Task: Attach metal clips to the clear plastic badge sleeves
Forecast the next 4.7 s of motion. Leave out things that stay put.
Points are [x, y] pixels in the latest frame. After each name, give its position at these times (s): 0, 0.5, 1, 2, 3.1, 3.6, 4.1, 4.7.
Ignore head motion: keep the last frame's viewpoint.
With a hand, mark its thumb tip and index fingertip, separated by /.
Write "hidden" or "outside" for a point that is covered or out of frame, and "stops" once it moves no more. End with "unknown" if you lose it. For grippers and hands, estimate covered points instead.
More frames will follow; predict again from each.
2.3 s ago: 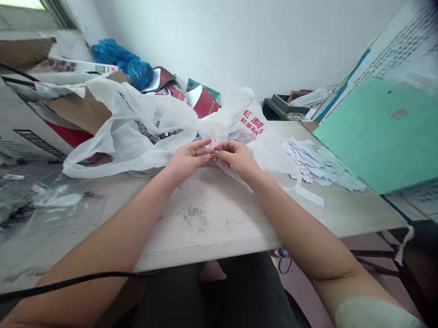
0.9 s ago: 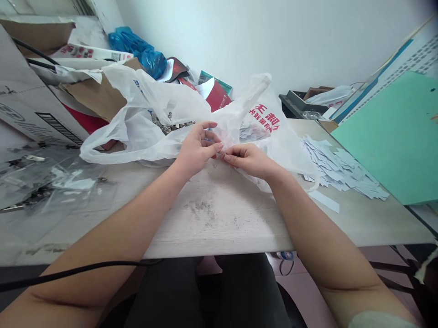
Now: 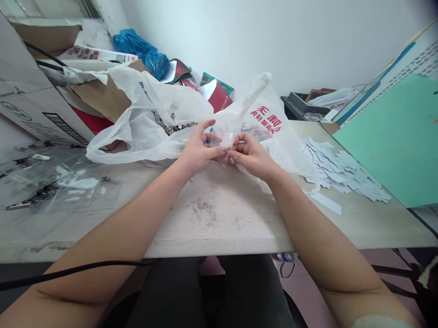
clear plastic badge sleeve: [220, 146] [227, 150] [224, 147] [225, 150] [227, 146] [152, 150] [9, 138] hidden
metal badge clip: [227, 154] [231, 151] [228, 149] [229, 149] [234, 144] [155, 143] outside hidden
left hand: [229, 149]/[216, 125] [232, 148]/[234, 147] [231, 139]/[227, 137] [225, 149]/[235, 140] [227, 155]/[235, 138] [149, 144]/[152, 134] [79, 125]/[85, 115] [182, 141]/[181, 139]
right hand: [225, 153]/[236, 146] [227, 146]/[242, 144] [226, 150]/[239, 145] [228, 146]/[241, 142] [236, 137]/[249, 138] [257, 129]/[259, 130] [255, 132]/[254, 132] [256, 134]/[255, 134]

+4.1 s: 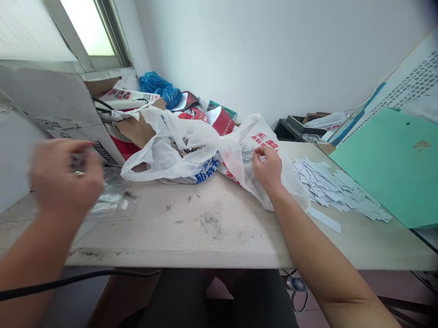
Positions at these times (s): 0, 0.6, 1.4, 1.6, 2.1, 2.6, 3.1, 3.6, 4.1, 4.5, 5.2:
metal badge clip: hidden hidden hidden hidden [213, 149] [225, 179] [227, 185] [222, 180] [221, 176] [227, 175] [225, 168]
clear plastic badge sleeve: hidden hidden hidden hidden hidden hidden hidden [252, 141] [223, 177] [226, 174] [219, 177]
left hand: [124, 152]/[128, 144] [192, 160]/[191, 158] [189, 136]/[191, 136] [188, 141]/[190, 140] [214, 144]/[208, 129] [239, 171]/[233, 163] [241, 172]/[236, 174] [230, 164]/[222, 164] [229, 165]/[224, 162] [232, 167]/[232, 161] [224, 169]/[227, 153]
right hand: [256, 154]/[255, 154] [256, 156]/[256, 156] [257, 155]/[257, 155] [256, 155]/[256, 155] [258, 152]/[258, 152] [254, 154]/[251, 155] [231, 153]/[230, 149] [260, 139]/[257, 142] [226, 178]/[227, 182] [227, 174]/[230, 177] [231, 166]/[230, 172]

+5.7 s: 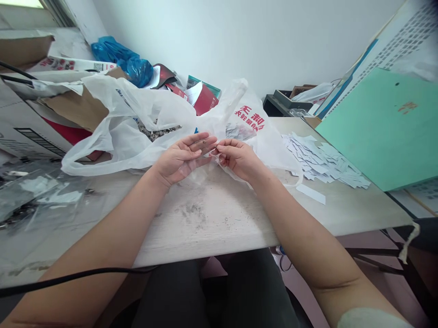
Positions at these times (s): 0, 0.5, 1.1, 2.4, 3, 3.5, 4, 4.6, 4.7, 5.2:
metal badge clip: [204, 152] [206, 151] [206, 155] [208, 158] [213, 151] stops
clear plastic badge sleeve: [202, 164] [206, 158] [207, 155] [207, 159] [209, 154] [209, 156] [212, 157] [208, 152] [208, 152] [211, 155]
left hand: [203, 155]/[207, 137] [203, 144]/[201, 142] [208, 167]/[214, 143] [217, 169]/[225, 147] [213, 169]/[219, 142] [214, 167]/[220, 142] [216, 169]/[223, 143] [211, 149]/[208, 139] [213, 146]/[211, 144] [215, 152]/[221, 146]
right hand: [215, 147]/[219, 148] [212, 153]/[214, 145] [210, 155]/[214, 154] [211, 159]/[217, 156] [211, 157]/[219, 154] [208, 161]/[217, 153] [209, 161]/[221, 153] [205, 156]/[220, 153] [206, 157]/[221, 153] [211, 154]/[223, 149]

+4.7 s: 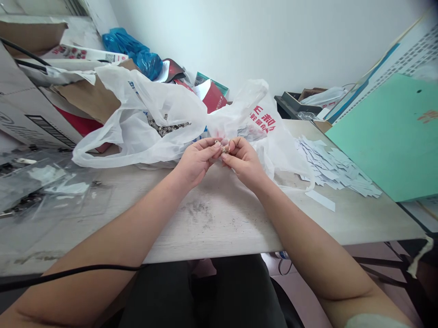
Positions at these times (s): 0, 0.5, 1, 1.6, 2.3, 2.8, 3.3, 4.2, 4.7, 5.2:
metal badge clip: [224, 149] [225, 151] [227, 152] [235, 153] [233, 153] [208, 145] hidden hidden hidden hidden
clear plastic badge sleeve: [220, 150] [222, 153] [224, 153] [229, 154] [221, 154] [200, 152] outside hidden hidden hidden
metal badge clip: hidden hidden hidden hidden hidden hidden hidden hidden [213, 136] [219, 144]
clear plastic badge sleeve: hidden hidden hidden hidden hidden hidden hidden hidden [245, 137] [221, 156]
left hand: [225, 144]/[222, 142] [227, 150]/[232, 145] [226, 152]/[230, 139] [230, 149]/[233, 145] [230, 168]/[233, 142] [214, 148]/[214, 156] outside/[4, 139] [171, 131]/[171, 132] [215, 135]/[206, 137] [225, 141]/[214, 146]
right hand: [218, 155]/[232, 151] [223, 152]/[235, 148] [227, 139]/[240, 146] [230, 145]/[241, 147] [232, 138]/[238, 146] [212, 181]/[228, 164] [249, 127]/[251, 129] [243, 135]/[239, 138] [258, 117]/[251, 130] [214, 147]/[229, 151]

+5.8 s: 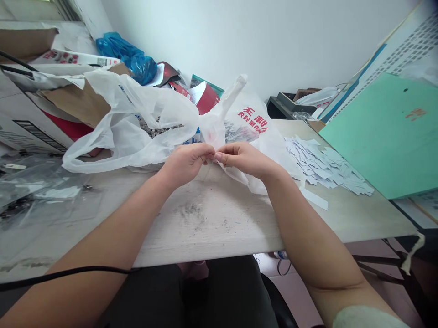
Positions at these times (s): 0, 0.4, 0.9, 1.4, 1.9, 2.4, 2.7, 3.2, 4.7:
metal badge clip: [209, 158] [210, 154] [218, 156] [219, 156] [213, 159] [209, 155] [206, 152] [213, 152] [211, 148]
clear plastic badge sleeve: [209, 166] [207, 164] [210, 148] [206, 151] [206, 157] [204, 154] [202, 149] [209, 150] [207, 152]
left hand: [208, 157]/[212, 161] [202, 153]/[211, 154] [215, 158]/[213, 136] [206, 142]/[207, 137] [209, 142]/[215, 137] [209, 161]/[216, 141] [207, 158]/[215, 133] [217, 151]/[214, 141] [212, 150]/[217, 147]
right hand: [210, 158]/[215, 165] [210, 147]/[213, 164] [213, 139]/[220, 151] [211, 160]/[213, 161] [211, 162]/[214, 163] [211, 158]/[213, 158] [206, 154]/[215, 156] [205, 152]/[216, 152] [207, 152]/[212, 153]

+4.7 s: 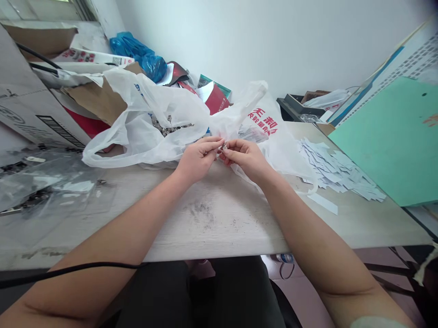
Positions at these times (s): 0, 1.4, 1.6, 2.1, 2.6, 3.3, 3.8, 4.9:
metal badge clip: [222, 148] [224, 151] [229, 158] hidden hidden hidden hidden hidden
clear plastic badge sleeve: [218, 151] [222, 144] [225, 153] [105, 154] [12, 169] hidden hidden hidden
metal badge clip: hidden hidden hidden hidden hidden hidden [200, 128] [210, 144]
left hand: [223, 149]/[228, 147] [220, 147]/[221, 139] [228, 164]/[237, 145] [109, 144]/[104, 137] [29, 161]/[16, 146] [183, 187]/[185, 195] [192, 123]/[192, 118] [178, 122]/[177, 118]
right hand: [219, 151]/[223, 153] [227, 148]/[233, 154] [231, 146]/[234, 153] [204, 145]/[200, 154] [157, 133]/[162, 135] [168, 124]/[168, 130] [198, 119]/[197, 125] [207, 138]/[201, 139]

